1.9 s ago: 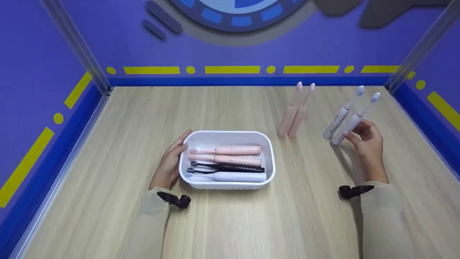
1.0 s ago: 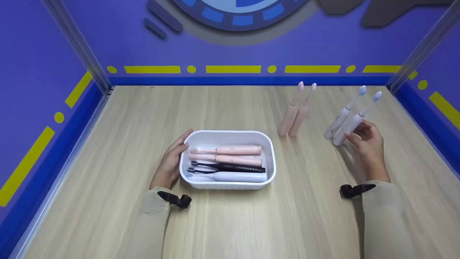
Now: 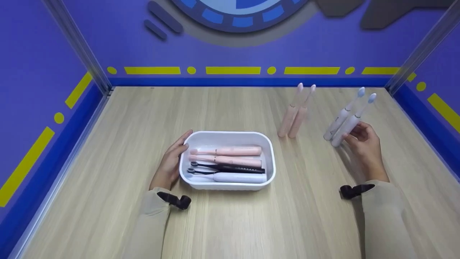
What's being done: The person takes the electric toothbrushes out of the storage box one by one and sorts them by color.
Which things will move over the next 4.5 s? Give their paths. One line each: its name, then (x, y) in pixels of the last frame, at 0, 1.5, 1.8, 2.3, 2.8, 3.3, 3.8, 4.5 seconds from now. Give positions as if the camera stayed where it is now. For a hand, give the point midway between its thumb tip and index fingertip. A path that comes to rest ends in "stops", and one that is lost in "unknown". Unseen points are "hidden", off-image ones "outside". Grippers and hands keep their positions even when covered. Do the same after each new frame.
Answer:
right hand: (348, 132) (354, 135) (349, 135) (336, 135) (319, 139) (303, 143) (291, 147) (270, 152)

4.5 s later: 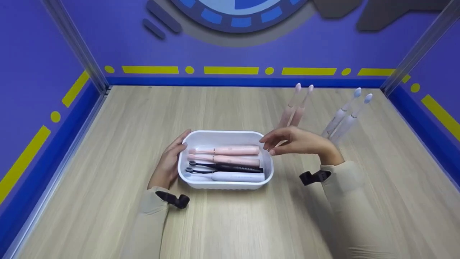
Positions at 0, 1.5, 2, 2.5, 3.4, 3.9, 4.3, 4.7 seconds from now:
right hand: (269, 151) (242, 169) (239, 173) (238, 176) (238, 179) stops

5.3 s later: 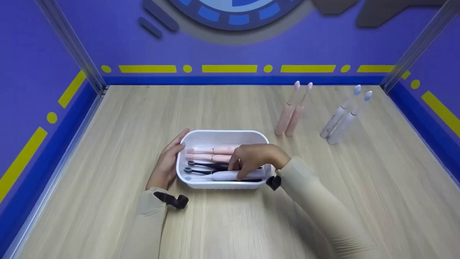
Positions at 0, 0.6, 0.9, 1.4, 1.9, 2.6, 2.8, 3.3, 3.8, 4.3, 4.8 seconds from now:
white electric toothbrush: (225, 176) (225, 172) (225, 172) (225, 168) (226, 162) (229, 150) (232, 146) (243, 138) (255, 130) (275, 123) (299, 118)
right hand: (239, 179) (238, 177) (238, 176) (239, 173) (240, 169) (245, 160) (246, 157) (253, 150) (263, 144) (280, 138) (301, 132)

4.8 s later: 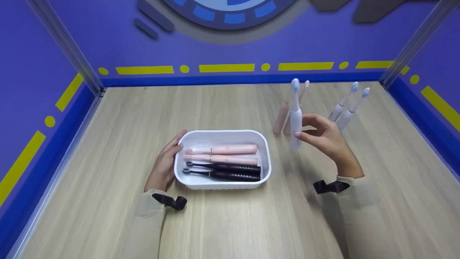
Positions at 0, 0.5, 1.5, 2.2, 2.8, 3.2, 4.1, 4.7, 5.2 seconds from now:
white electric toothbrush: (296, 117) (324, 112) (372, 108) (367, 117) (360, 120) (357, 119) stops
right hand: (299, 131) (324, 126) (364, 119) (362, 127) (355, 129) (353, 129) (352, 130) (355, 130) (361, 130)

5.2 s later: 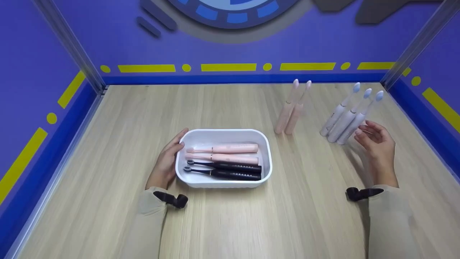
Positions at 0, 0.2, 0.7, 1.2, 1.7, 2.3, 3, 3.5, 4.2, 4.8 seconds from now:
right hand: (362, 131) (364, 130) (364, 126) (351, 126) (333, 125) (312, 124) (279, 128) (253, 134) (235, 140) (233, 144)

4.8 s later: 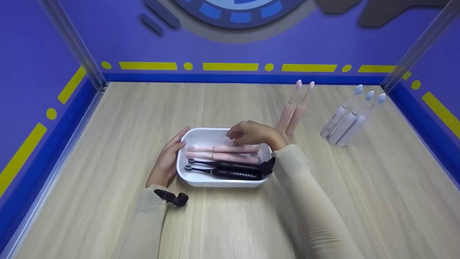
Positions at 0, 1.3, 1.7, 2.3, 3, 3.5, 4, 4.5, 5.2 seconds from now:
right hand: (234, 143) (236, 151) (237, 151) (237, 152) (238, 154) (240, 154) (239, 153) (236, 153) (235, 151)

